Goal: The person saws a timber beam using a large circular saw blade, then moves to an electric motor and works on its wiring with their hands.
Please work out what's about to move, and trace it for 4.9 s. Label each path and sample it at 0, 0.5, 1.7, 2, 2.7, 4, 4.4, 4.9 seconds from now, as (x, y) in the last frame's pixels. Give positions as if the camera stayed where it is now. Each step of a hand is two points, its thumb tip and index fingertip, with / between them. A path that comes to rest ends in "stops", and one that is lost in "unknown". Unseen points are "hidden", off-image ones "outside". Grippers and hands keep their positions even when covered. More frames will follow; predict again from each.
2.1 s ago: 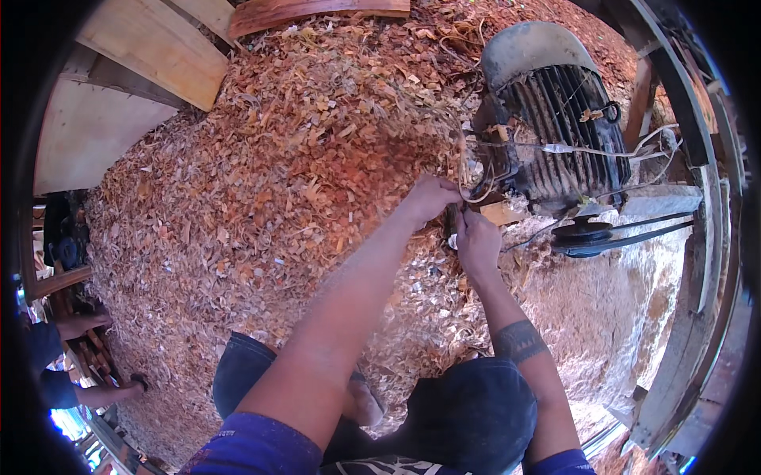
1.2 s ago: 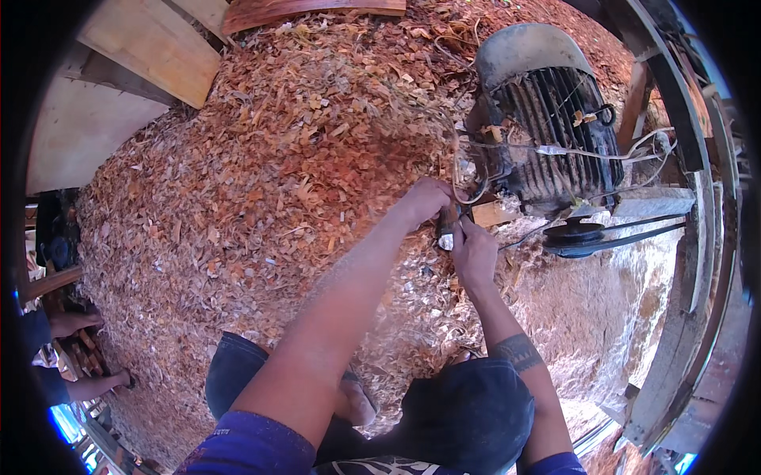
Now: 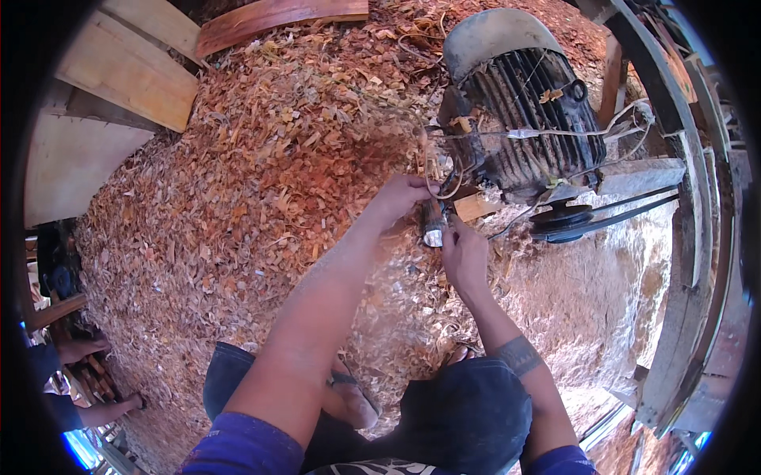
right hand: (447, 230)/(449, 219) (451, 213)/(453, 209) (447, 220)/(450, 214) (456, 217)/(458, 210) (484, 237)/(483, 229) (463, 268)/(462, 262) (463, 269)/(460, 260) (443, 231)/(456, 217)

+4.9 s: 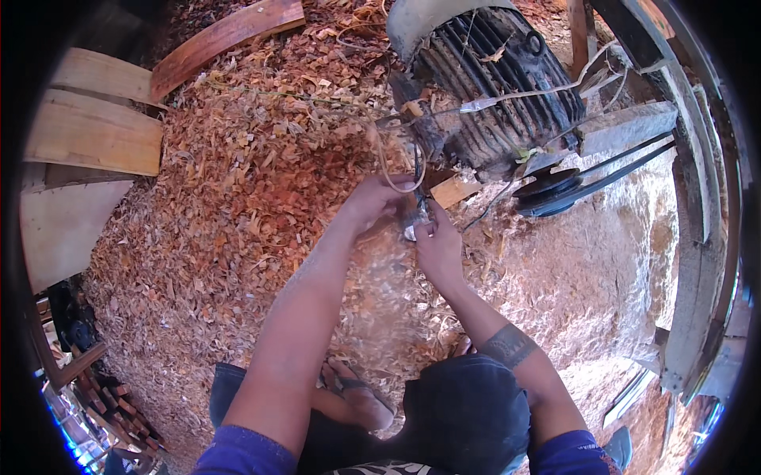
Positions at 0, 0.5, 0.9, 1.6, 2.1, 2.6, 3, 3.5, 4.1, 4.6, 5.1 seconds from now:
left hand: (412, 185)/(415, 180) (410, 182)/(414, 177) (414, 185)/(416, 180) (406, 185)/(409, 184) (408, 185)/(411, 184) (405, 189)/(412, 186) (405, 184)/(410, 185) (381, 174)/(391, 173) (240, 403)/(241, 406) outside (665, 466)/(658, 463)
right hand: (420, 223)/(433, 205) (419, 223)/(430, 208) (418, 226)/(428, 207) (418, 209)/(419, 207) (414, 210)/(415, 213) (412, 212)/(410, 211) (412, 211)/(415, 205) (420, 272)/(424, 267) (541, 473)/outside outside outside

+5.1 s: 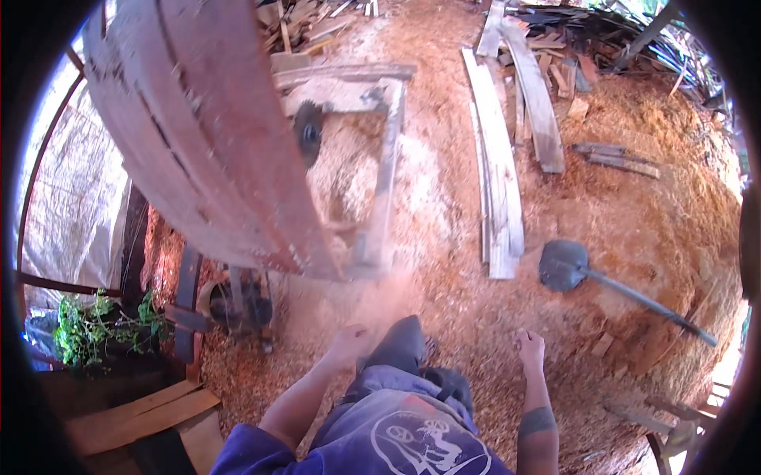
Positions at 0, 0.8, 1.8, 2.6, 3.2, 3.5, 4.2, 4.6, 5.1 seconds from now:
thin dark electrical wire: (257, 331) (257, 331) (257, 331) (257, 331) (257, 331) (257, 331) (257, 331) (257, 331) (225, 165)
left hand: (363, 334)/(364, 335) (417, 110)/(415, 115) (392, 59)/(396, 66) (267, 66)/(270, 67) (281, 97)/(285, 101) (269, 110)/(271, 115) (280, 116)/(283, 119) stops
right hand: (521, 331)/(516, 343) (559, 193)/(561, 196) (400, 10)/(404, 11) (321, 45)/(322, 45) (299, 70)/(296, 72) (300, 71)/(298, 73) (280, 62)/(280, 66) (194, 162)/(187, 167) (216, 173)/(217, 173)

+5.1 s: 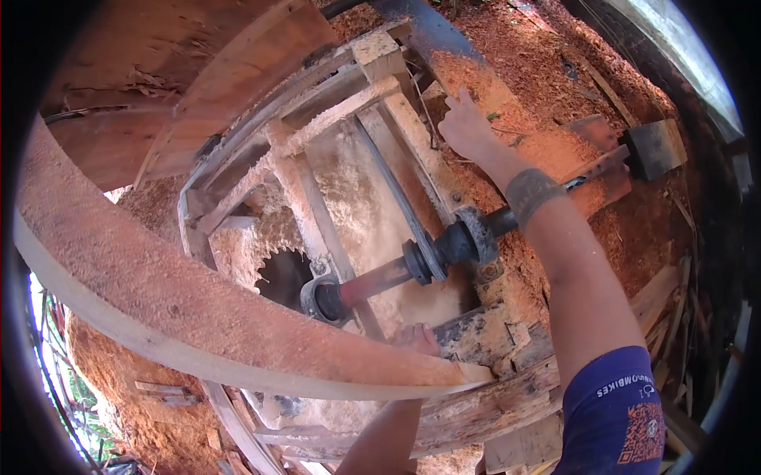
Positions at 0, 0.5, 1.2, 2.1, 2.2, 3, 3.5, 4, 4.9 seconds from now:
circular saw blade on shaft: (289, 283) (289, 283) (289, 283) (289, 283) (289, 283) (289, 283) (289, 283) (289, 283) (281, 321)
left hand: (424, 329)/(421, 334) (424, 328)/(423, 335) (423, 329)/(420, 332) (428, 335)/(422, 335) (424, 330)/(417, 327) (407, 357)/(403, 345) (407, 370)/(399, 360) (353, 252)/(346, 235) (356, 243)/(344, 235)
right hand: (451, 131)/(455, 134) (449, 131)/(453, 136) (452, 130)/(456, 135) (491, 114)/(489, 104) (561, 192)/(559, 177) (541, 426)/(534, 432) (500, 463)/(501, 462) outside outside

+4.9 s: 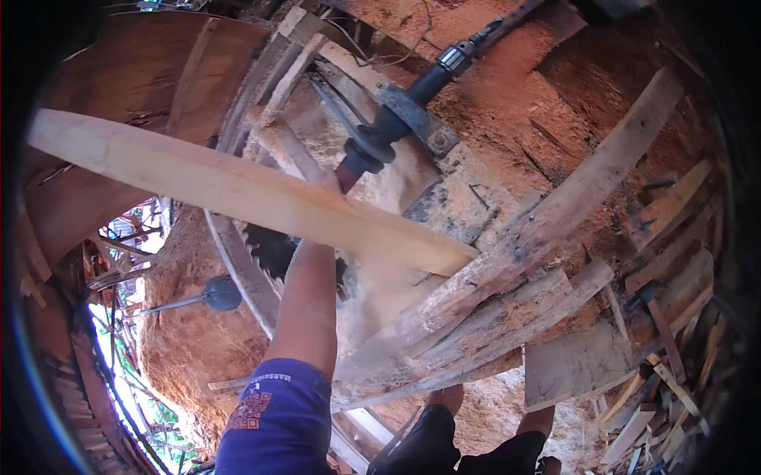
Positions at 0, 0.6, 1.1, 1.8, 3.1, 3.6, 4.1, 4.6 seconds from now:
circular saw blade on shaft: (283, 255) (288, 240) (289, 226) stops
left hand: (330, 167)/(323, 166) (327, 177)/(320, 173) (370, 247)/(372, 248) (395, 241)/(389, 234) (400, 221)/(401, 225) (402, 222)/(402, 221) (400, 223)/(397, 220) (400, 222)/(394, 217)
right hand: (540, 460)/(537, 459) (550, 451)/(545, 455) (552, 438)/(553, 438) (601, 335)/(605, 332) (365, 34)/(370, 35) (358, 42)/(364, 44) (370, 39)/(375, 40) (366, 37)/(372, 39)

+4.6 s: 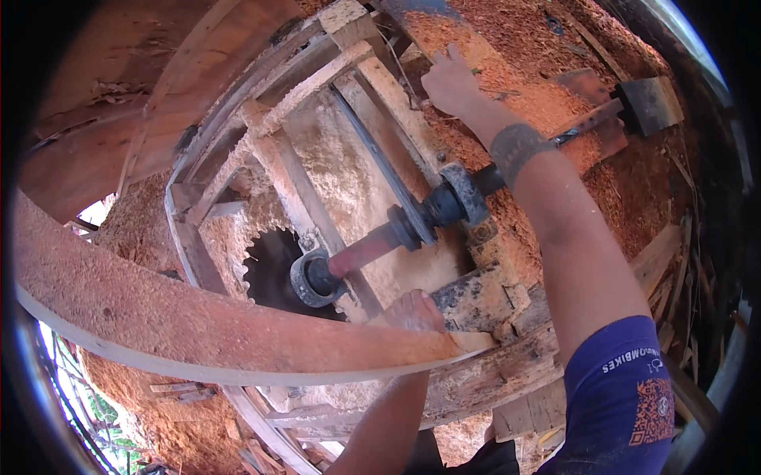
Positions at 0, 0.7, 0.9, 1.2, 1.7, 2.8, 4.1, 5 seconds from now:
left hand: (422, 298)/(416, 291) (439, 307)/(431, 296) (417, 301)/(409, 289) (416, 291)/(413, 277) (420, 450)/(414, 439) outside (152, 316)/(155, 317) (139, 136)/(141, 138)
right hand: (434, 83)/(437, 87) (482, 43)/(482, 27) (578, 268)/(579, 262) (519, 441)/(511, 446) (539, 383)/(533, 386) outside (193, 286)/(196, 283) (176, 112)/(179, 117)

